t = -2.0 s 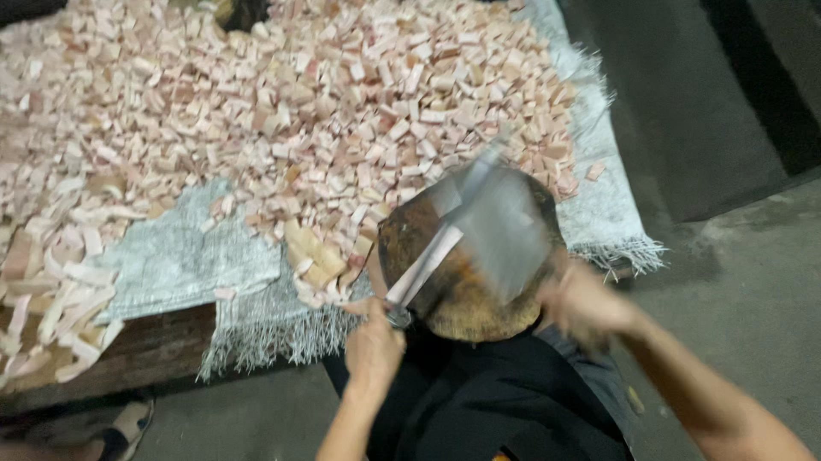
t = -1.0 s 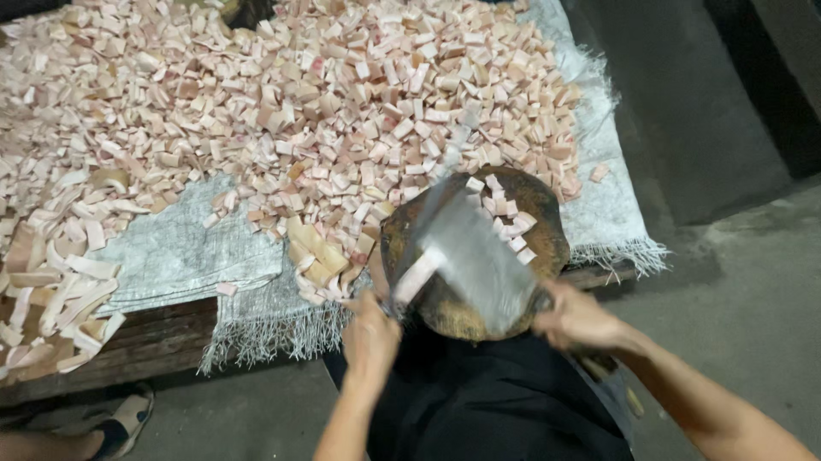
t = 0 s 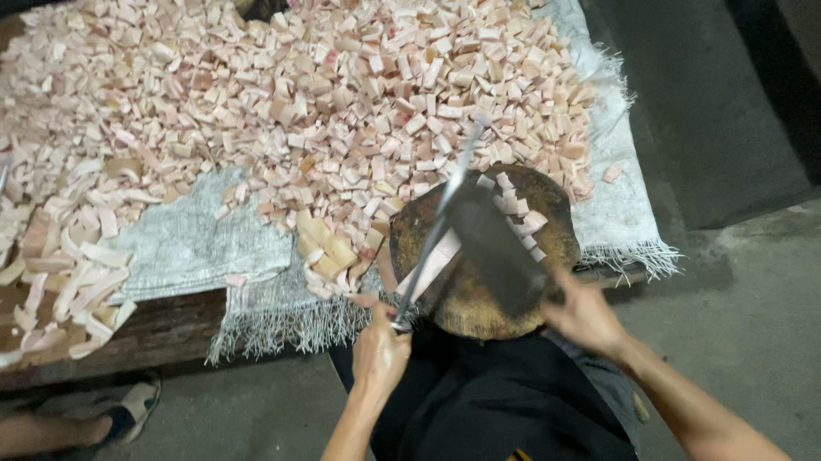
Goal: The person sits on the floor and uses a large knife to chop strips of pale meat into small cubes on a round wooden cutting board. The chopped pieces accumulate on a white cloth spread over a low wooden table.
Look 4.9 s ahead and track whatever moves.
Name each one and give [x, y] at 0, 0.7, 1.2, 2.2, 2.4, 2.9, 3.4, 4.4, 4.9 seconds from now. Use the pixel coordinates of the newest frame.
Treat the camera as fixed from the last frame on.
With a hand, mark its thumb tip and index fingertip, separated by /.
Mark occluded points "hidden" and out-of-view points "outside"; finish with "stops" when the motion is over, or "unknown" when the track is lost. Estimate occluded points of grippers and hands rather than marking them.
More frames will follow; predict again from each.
large steel cleaver: [500, 256] [521, 209] [481, 314] [508, 275] [510, 250] [495, 261] [475, 226] [468, 206] [490, 266]
honing steel with black and red handle: [436, 230] [433, 239] [341, 281] [239, 157] stops
strip of pale meat: [431, 265] [431, 265] [431, 265] [431, 241] [440, 246] [435, 246] [435, 240] [438, 235] [430, 245]
left hand: [402, 331]/[390, 312] [396, 339]/[387, 322] [362, 355]/[343, 352] [457, 247]/[441, 222] [468, 254]/[457, 226] [459, 240]/[459, 231] [459, 241]/[461, 232] [461, 253]/[450, 222] [448, 243]/[448, 231]
right hand: [545, 308]/[544, 259] [559, 256]/[559, 247] [533, 361]/[526, 332] [537, 333]/[546, 311] [533, 302]/[545, 284] [520, 316]/[532, 301] [500, 279]/[512, 270] [503, 253]/[510, 242] [519, 321]/[528, 301]

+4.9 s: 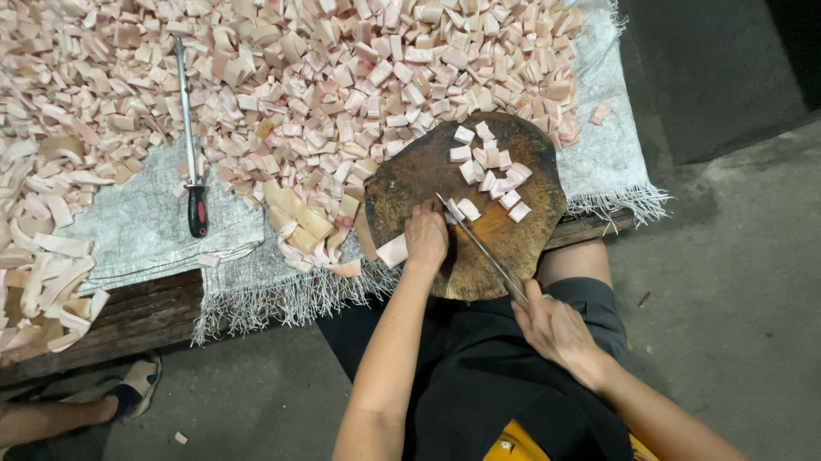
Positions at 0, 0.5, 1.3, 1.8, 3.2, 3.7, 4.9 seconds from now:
large steel cleaver: [484, 248] [441, 186] [441, 179] [472, 243] [436, 196] [488, 220] [479, 233]
strip of pale meat: [414, 238] [415, 237] [417, 236] [414, 236] [417, 240] [431, 227] [435, 225]
left hand: [437, 218]/[437, 205] [440, 219]/[442, 208] [448, 237]/[434, 207] [441, 226]/[431, 206] [440, 240]/[429, 211] [439, 235]/[426, 210] [443, 226]/[438, 208]
right hand: [516, 306]/[525, 284] [479, 241]/[488, 230] [474, 233]/[485, 221] [510, 297]/[523, 285] [471, 247]/[482, 225] [523, 275]/[533, 253] [519, 288]/[521, 255]

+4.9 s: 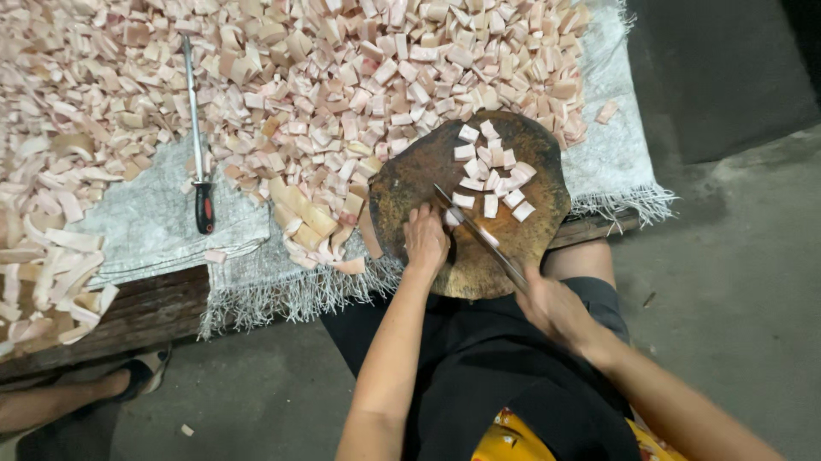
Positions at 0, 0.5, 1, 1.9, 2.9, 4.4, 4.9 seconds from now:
large steel cleaver: [480, 236] [454, 190] [481, 254] [467, 231] [477, 242] [450, 217] [457, 238]
left hand: [444, 227]/[440, 209] [443, 240]/[426, 213] [431, 225]/[432, 208] [434, 228]/[434, 218] [435, 220]/[431, 202] stops
right hand: [520, 292]/[522, 258] [490, 246]/[506, 240] [519, 308]/[531, 291] [500, 285]/[514, 270] [512, 294]/[528, 282] [485, 268]/[502, 260] [490, 290]/[501, 274]

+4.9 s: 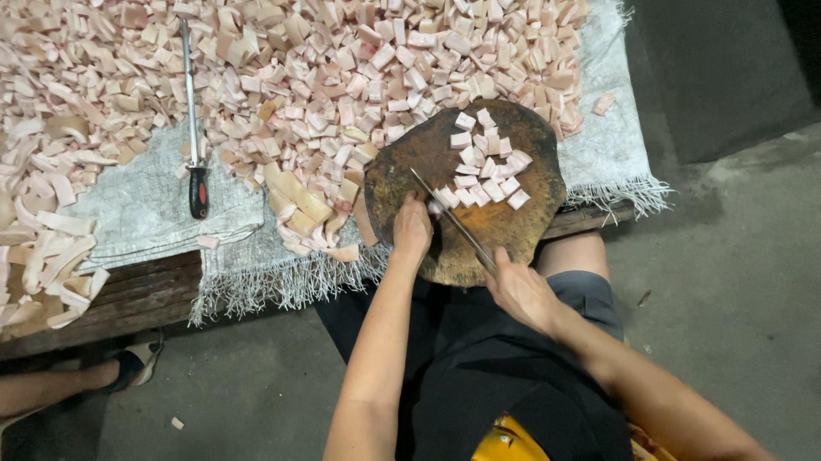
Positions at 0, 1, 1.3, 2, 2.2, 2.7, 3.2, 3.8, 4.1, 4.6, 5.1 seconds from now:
large steel cleaver: [455, 222] [425, 164] [451, 177] [456, 225] [439, 206] [446, 206] [452, 190] [469, 214] [481, 169] [483, 177] [485, 214]
strip of pale meat: [430, 207] [427, 209] [430, 214] [430, 203] [432, 204] [424, 200] [423, 178] [423, 178] hidden hidden hidden
strip of pale meat: [363, 220] [363, 220] [363, 220] [363, 220] [363, 220] [363, 220] [363, 220] [362, 230] [351, 185] [433, 212] [426, 213]
left hand: [432, 212]/[425, 192] [417, 235]/[402, 193] [410, 220]/[426, 203] [425, 208]/[425, 203] [432, 210]/[425, 211] [426, 205]/[417, 192] [346, 210]/[341, 201] [360, 214]/[346, 201] [359, 203]/[350, 186] [434, 228]/[420, 201] [445, 197]/[448, 184]
right hand: [487, 272]/[499, 257] [463, 213]/[478, 205] [489, 239]/[497, 234] [490, 281]/[506, 266] [477, 258]/[486, 246] [483, 256]/[496, 242] [490, 253]/[505, 251] [513, 245]/[523, 234] [510, 221]/[522, 211] [515, 232]/[532, 226] [518, 269]/[533, 254]

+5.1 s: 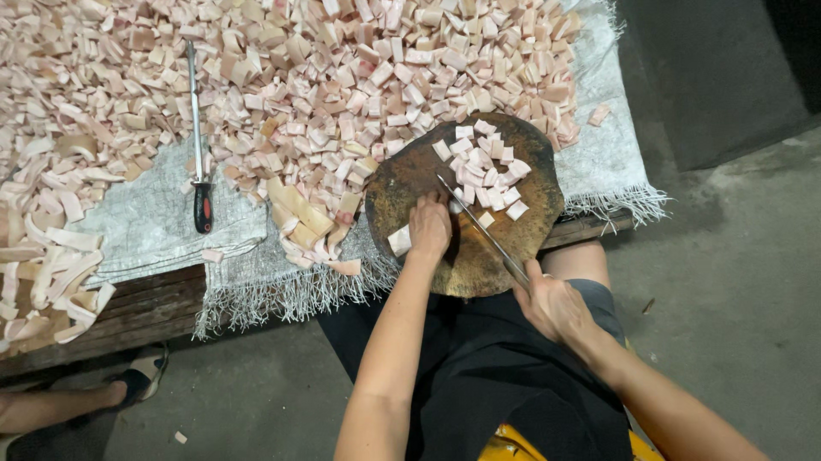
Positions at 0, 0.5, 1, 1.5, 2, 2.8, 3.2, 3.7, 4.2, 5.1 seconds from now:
large steel cleaver: [481, 228] [448, 186] [464, 206] [463, 187] [474, 243] [469, 230] [428, 181] [464, 223] [449, 229] [454, 221]
left hand: [442, 210]/[445, 197] [443, 212]/[446, 202] [445, 220]/[446, 203] [451, 222]/[429, 195] [435, 223]/[431, 209] [436, 218]/[433, 204] [439, 228]/[433, 209] [424, 230]/[421, 213] [419, 228]/[420, 216] [427, 246]/[410, 219]
right hand: [515, 284]/[530, 268] [481, 234]/[491, 221] [497, 263]/[513, 250] [500, 239]/[510, 232] [509, 295]/[525, 285] [502, 281]/[513, 263] [462, 231]/[475, 218] [502, 275]/[518, 264] [489, 283]/[499, 267] [492, 268]/[504, 252]

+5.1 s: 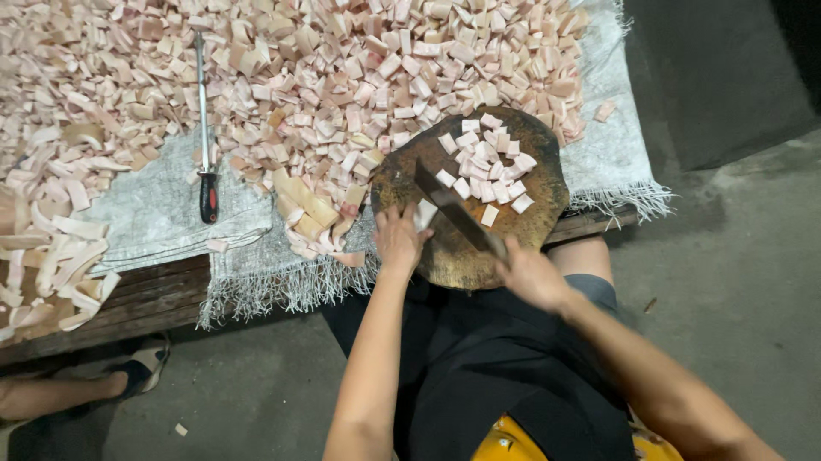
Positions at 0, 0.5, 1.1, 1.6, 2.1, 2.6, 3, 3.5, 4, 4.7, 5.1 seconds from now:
large steel cleaver: [457, 211] [468, 195] [454, 210] [454, 199] [452, 179] [468, 233] [444, 204] [444, 204] [426, 168] [460, 229] [439, 200]
strip of pale meat: [418, 218] [431, 207] [430, 212] [433, 208] [427, 212] [426, 207] [431, 210] [428, 207] [426, 213] [428, 205] [432, 209]
left hand: [429, 237]/[413, 210] [433, 218]/[427, 196] [425, 215]/[427, 195] [427, 212]/[429, 202] [427, 229]/[411, 195] [416, 207]/[418, 201] [421, 211]/[424, 211] [431, 214]/[422, 203] [430, 232]/[413, 193] [422, 216]/[419, 193] [419, 219]/[421, 204]
right hand: [494, 259]/[506, 243] [501, 244]/[516, 242] [490, 261]/[502, 250] [485, 252]/[499, 237] [486, 232]/[499, 225] [502, 283]/[522, 274] [478, 255]/[492, 244] [481, 257]/[494, 245] [457, 212]/[471, 203] [496, 277]/[513, 268] [475, 251]/[485, 240]

